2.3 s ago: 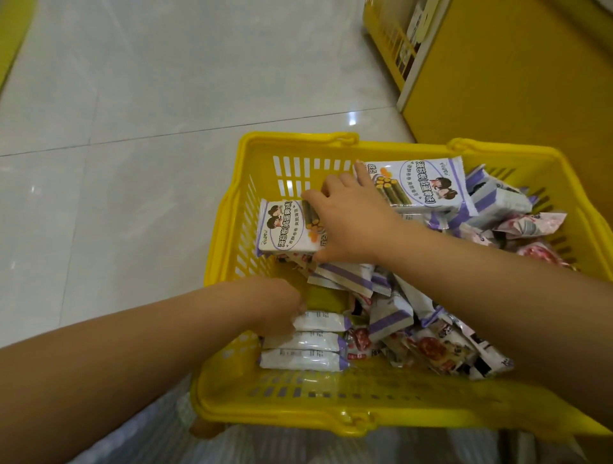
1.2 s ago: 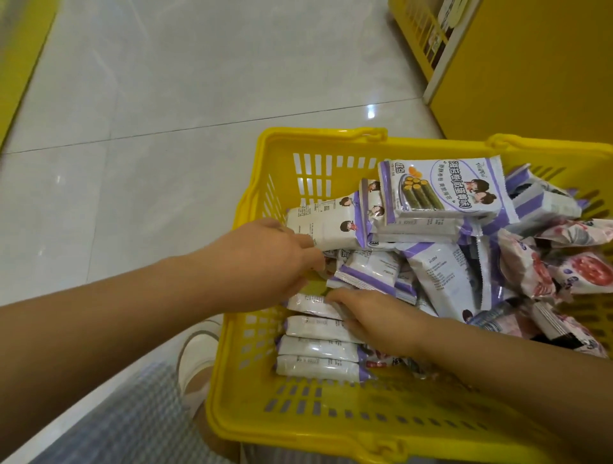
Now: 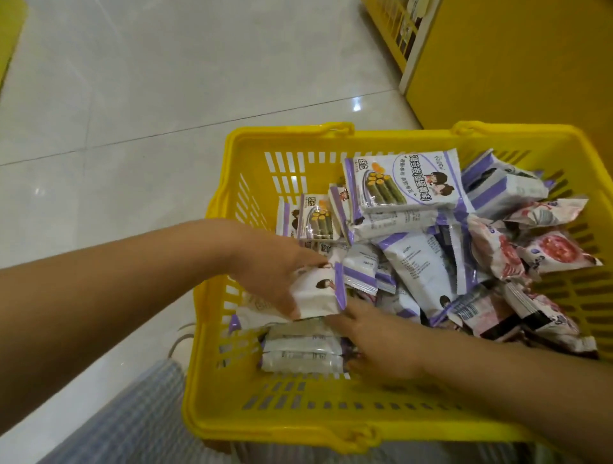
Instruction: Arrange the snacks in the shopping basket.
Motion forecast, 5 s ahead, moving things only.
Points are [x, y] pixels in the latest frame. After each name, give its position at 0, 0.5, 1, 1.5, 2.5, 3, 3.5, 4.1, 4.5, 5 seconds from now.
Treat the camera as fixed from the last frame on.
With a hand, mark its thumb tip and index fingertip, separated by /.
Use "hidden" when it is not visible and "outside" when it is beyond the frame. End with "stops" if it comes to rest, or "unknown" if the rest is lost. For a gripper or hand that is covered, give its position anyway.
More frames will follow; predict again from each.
white and purple seaweed roll packet: [292, 297] [319, 293] [304, 286] stops
white and purple seaweed roll packet: [318, 218] [318, 218] [319, 220] [318, 215] [306, 331] [297, 346] hidden hidden hidden hidden
white and purple seaweed roll packet: [404, 182] [404, 182] [404, 182] [399, 177] [350, 238] [361, 232] [289, 344] [296, 345] [291, 348] [291, 348]
white and purple seaweed roll packet: [397, 222] [397, 222] [397, 222] [383, 223] [336, 282] [336, 282] [336, 282] [336, 282] [328, 278] [325, 248]
left hand: [302, 312]/[328, 250] [317, 281]/[331, 278] [296, 248]/[289, 243] [328, 210]/[312, 210] [284, 304]/[278, 287] [284, 320]/[293, 307] [249, 244]/[261, 239] [259, 241]/[268, 241] [260, 240]/[267, 243] [258, 243]/[262, 247]
right hand: [338, 358]/[313, 308] [341, 338]/[328, 318] [344, 318]/[325, 296] [380, 230]/[373, 152] [363, 256]/[343, 226] [363, 250]/[351, 216] [293, 335]/[273, 303] [277, 349]/[270, 315] [255, 338]/[260, 285] [314, 234]/[297, 179]

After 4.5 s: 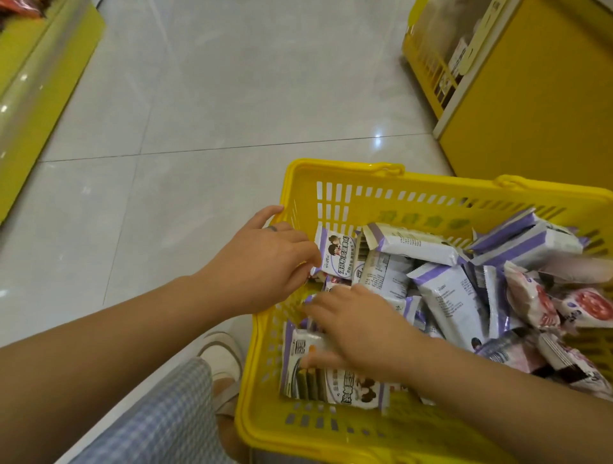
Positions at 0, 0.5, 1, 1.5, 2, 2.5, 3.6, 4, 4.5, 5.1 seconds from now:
white and purple seaweed roll packet: [369, 304] [372, 275] [349, 357] [363, 363] [350, 354] [344, 371] [346, 357] stops
white and purple seaweed roll packet: [414, 244] [414, 244] [414, 244] [414, 244] [414, 244] [414, 244] [431, 195] [491, 199] [503, 214] [407, 191]
white and purple seaweed roll packet: [387, 274] [387, 274] [387, 274] [387, 274] [387, 274] [387, 274] [384, 278] [395, 274] [376, 223] [337, 187]
left hand: [311, 260]/[314, 263] [310, 263]/[310, 267] [312, 260]/[315, 262] [313, 260]/[313, 266] [314, 259]/[315, 264] [311, 258]/[313, 264] [371, 275]/[357, 249] [405, 276]/[365, 243] [372, 224]/[363, 197] [325, 179]/[304, 120]
right hand: [296, 352]/[299, 302] [364, 261]/[356, 209] [368, 380]/[366, 302] [373, 359]/[360, 327] [337, 364]/[333, 325] [316, 382]/[299, 320] [446, 203]/[438, 184] [489, 203]/[489, 182] [507, 200]/[500, 182] [420, 172]/[398, 168]

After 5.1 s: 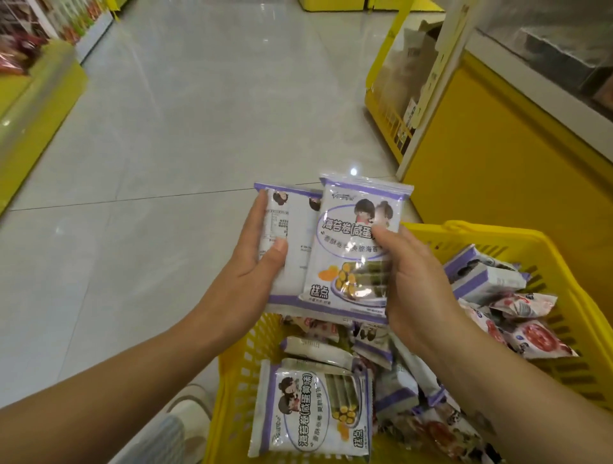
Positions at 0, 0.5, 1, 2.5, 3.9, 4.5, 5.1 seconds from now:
white and purple seaweed roll packet: [354, 247] [271, 231] [234, 213] [213, 205] [414, 240] [342, 314] [323, 326]
white and purple seaweed roll packet: [289, 249] [228, 226] [189, 213] [167, 204] [367, 211] [353, 291] [326, 310]
white and purple seaweed roll packet: [309, 293] [309, 293] [299, 290] [151, 191] [360, 185] [359, 271] hidden
small pink snack packet: hidden hidden hidden [296, 313] [525, 364] hidden hidden
white and purple seaweed roll packet: [415, 337] [415, 337] [415, 337] [415, 337] [415, 337] [415, 337] [413, 352]
left hand: [283, 238]/[262, 187] [268, 247]/[228, 173] [231, 232]/[178, 169] [208, 228]/[158, 169] [404, 266]/[373, 149] [338, 329]/[372, 271] [330, 329]/[330, 300]
right hand: [368, 227]/[350, 223] [315, 260]/[317, 248] [288, 311]/[303, 260] [288, 327]/[306, 295] [523, 398]/[502, 324] [441, 347]/[424, 307] [394, 339]/[367, 291]

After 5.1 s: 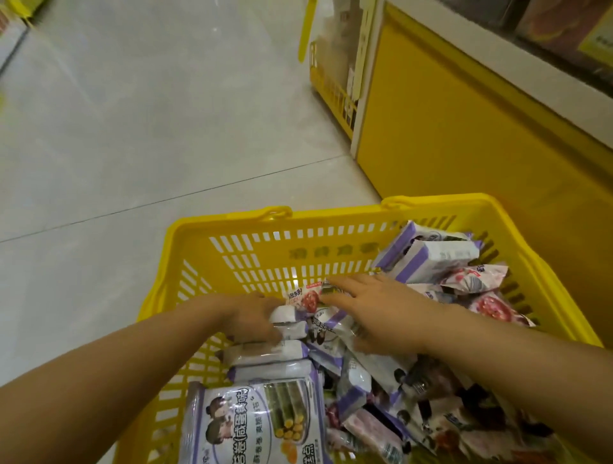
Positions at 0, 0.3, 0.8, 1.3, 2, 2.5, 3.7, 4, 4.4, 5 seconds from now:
white and purple seaweed roll packet: [283, 331] [269, 335] [271, 332] [274, 332] [274, 332] [274, 332] hidden hidden hidden hidden
white and purple seaweed roll packet: [369, 349] [363, 348] [295, 266] [289, 294] [284, 298] [286, 291] hidden hidden hidden hidden
small pink snack packet: [306, 298] [306, 298] [306, 298] [330, 293] [367, 287] [314, 265] hidden hidden hidden hidden
pair of white and purple seaweed roll packets: [428, 254] [428, 254] [428, 254] [428, 254] [428, 254] [428, 254] [404, 258] [406, 264] [312, 264] [271, 306]
left hand: [285, 336]/[286, 302] [299, 313]/[293, 304] [252, 317]/[261, 313] [275, 299]/[293, 270] [263, 303]/[275, 288] [264, 296]/[270, 280] [347, 315]/[351, 298] [322, 294]/[332, 284] [304, 268]/[277, 181] [224, 299]/[225, 258]
right hand: [348, 338]/[315, 290] [370, 366]/[341, 322] [303, 263]/[311, 247] [315, 294]/[310, 285] [320, 303]/[315, 283] [319, 269]/[315, 250] [428, 278]/[416, 220] [408, 276]/[412, 238] [292, 275]/[285, 226] [277, 330]/[262, 296]

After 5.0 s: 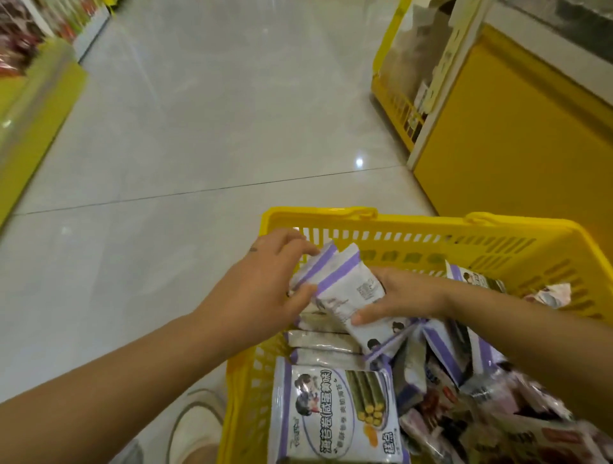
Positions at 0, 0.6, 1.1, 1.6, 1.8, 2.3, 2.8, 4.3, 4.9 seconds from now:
pair of white and purple seaweed roll packets: [352, 298] [327, 343] [343, 342] [336, 346] [335, 346] [340, 348] [340, 348] hidden hidden
pair of white and purple seaweed roll packets: [486, 325] [486, 325] [468, 325] [480, 338] [482, 336] [492, 249] [334, 299] [337, 285] [332, 286]
white and purple seaweed roll packet: [412, 371] [412, 371] [412, 371] [412, 371] [412, 371] [412, 371] [412, 371] [410, 366] [442, 304]
left hand: [317, 284]/[318, 247] [319, 301]/[332, 282] [363, 332]/[374, 300] [349, 358]/[354, 313] [347, 356]/[353, 311] [349, 289]/[358, 268] [307, 249]/[322, 239] [353, 312]/[368, 281] [326, 303]/[343, 286]
right hand: [351, 322]/[335, 288] [319, 309]/[313, 291] [485, 367]/[430, 297] [482, 333]/[442, 298] [486, 344]/[440, 305] [485, 272]/[488, 233] [340, 286]/[336, 281] [412, 347]/[386, 332] [454, 307]/[438, 290]

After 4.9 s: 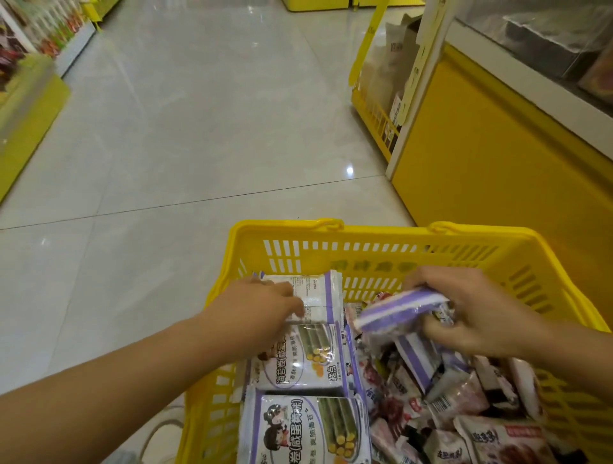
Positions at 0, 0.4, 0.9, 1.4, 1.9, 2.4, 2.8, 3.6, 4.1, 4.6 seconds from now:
white and purple seaweed roll packet: [400, 314] [303, 280] [298, 289] [308, 289] hidden hidden hidden hidden hidden hidden
white and purple seaweed roll packet: [438, 314] [438, 314] [428, 324] [426, 301] [302, 288] [303, 269] [295, 277] [292, 280] [294, 274] [294, 274]
white and purple seaweed roll packet: [418, 356] [418, 356] [418, 356] [418, 356] [418, 356] [418, 356] [418, 356] [433, 353] [368, 325] [302, 351]
left hand: [296, 315]/[313, 297] [293, 269]/[297, 243] [283, 313]/[328, 277] [323, 302]/[337, 274] [302, 269]/[304, 252] [280, 258]/[287, 215] [298, 309]/[343, 279] [316, 308]/[336, 265] [301, 268]/[320, 243] [311, 352]/[333, 298]
right hand: [411, 316]/[397, 300] [310, 291]/[313, 282] [432, 321]/[398, 302] [433, 287]/[430, 288] [324, 282]/[327, 250] [322, 278]/[336, 244] [355, 268]/[351, 243] [413, 329]/[424, 326] [383, 309]/[358, 286] [317, 324]/[321, 290]

